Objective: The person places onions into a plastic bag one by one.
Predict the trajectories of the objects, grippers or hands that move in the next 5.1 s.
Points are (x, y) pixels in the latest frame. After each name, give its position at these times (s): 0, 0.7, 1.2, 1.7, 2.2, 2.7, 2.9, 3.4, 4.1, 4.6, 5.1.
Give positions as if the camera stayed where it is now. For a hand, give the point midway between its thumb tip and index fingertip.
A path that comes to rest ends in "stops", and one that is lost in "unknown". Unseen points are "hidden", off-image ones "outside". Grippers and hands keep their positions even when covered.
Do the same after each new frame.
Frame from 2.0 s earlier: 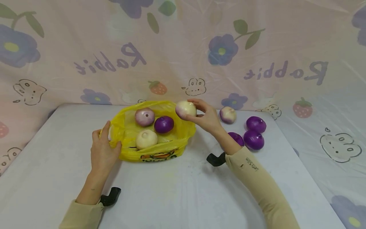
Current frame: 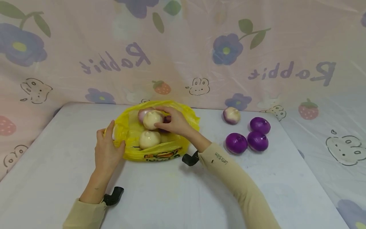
purple onion: (236, 143) (236, 143) (236, 143) (236, 143) (236, 143) (236, 143) (236, 143) (236, 143) (237, 141) (233, 135) (220, 125)
right hand: (156, 117) (177, 111) (195, 109) (210, 114) (225, 119) (234, 126) (234, 130) (235, 136) (234, 139) (230, 133) (218, 121)

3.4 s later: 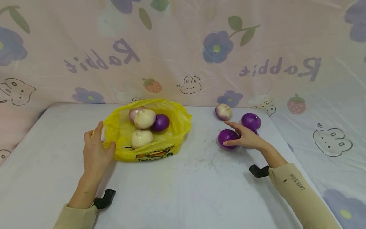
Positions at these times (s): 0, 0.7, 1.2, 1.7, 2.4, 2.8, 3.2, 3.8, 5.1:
purple onion: (228, 139) (228, 138) (223, 133) (211, 122) (190, 114) (178, 114) (169, 117) (164, 124) (164, 136)
right hand: (227, 133) (226, 136) (222, 130) (210, 118) (189, 111) (177, 111) (168, 114) (161, 122) (169, 120)

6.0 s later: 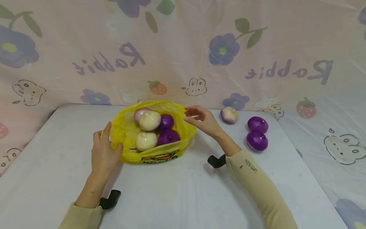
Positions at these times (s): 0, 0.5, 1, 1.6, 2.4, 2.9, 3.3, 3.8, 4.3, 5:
white and purple onion: (229, 115) (229, 115) (229, 115) (229, 115) (230, 112) (232, 112) (236, 111) (238, 111) (235, 111) (225, 109)
right hand: (187, 114) (193, 113) (203, 109) (214, 107) (227, 107) (230, 108) (235, 109) (239, 109) (237, 108) (228, 105)

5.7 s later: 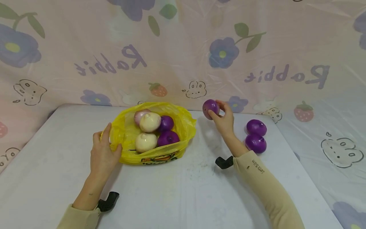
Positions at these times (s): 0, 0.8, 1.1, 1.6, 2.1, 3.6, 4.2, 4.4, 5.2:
white and purple onion: (211, 109) (193, 108) (187, 108) (174, 113) (167, 118) (149, 129) stops
right hand: (215, 106) (197, 105) (190, 105) (177, 110) (169, 115) (159, 123) (174, 121) (179, 120) (194, 120)

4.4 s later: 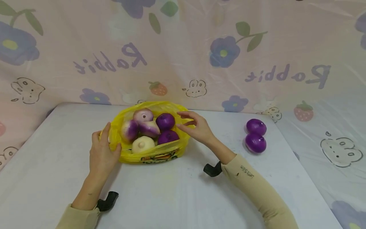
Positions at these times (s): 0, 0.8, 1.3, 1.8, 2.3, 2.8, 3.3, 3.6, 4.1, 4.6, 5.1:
right hand: (179, 120) (195, 119) (204, 118) (220, 115) (230, 112) (243, 110) (255, 111) (257, 114) (260, 118) (263, 121) (263, 123)

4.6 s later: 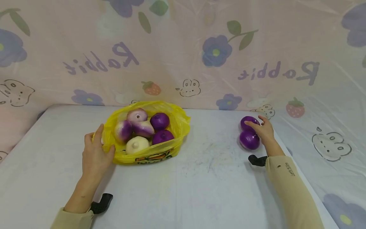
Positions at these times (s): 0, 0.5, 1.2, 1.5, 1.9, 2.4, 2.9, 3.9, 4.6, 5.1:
purple onion: (249, 124) (250, 124) (249, 123) (249, 123) (249, 120) (247, 117) (241, 115) (220, 117) (211, 118) (203, 116)
right hand: (257, 118) (256, 120) (256, 120) (256, 119) (256, 116) (253, 113) (248, 110) (226, 113) (217, 115) (209, 113)

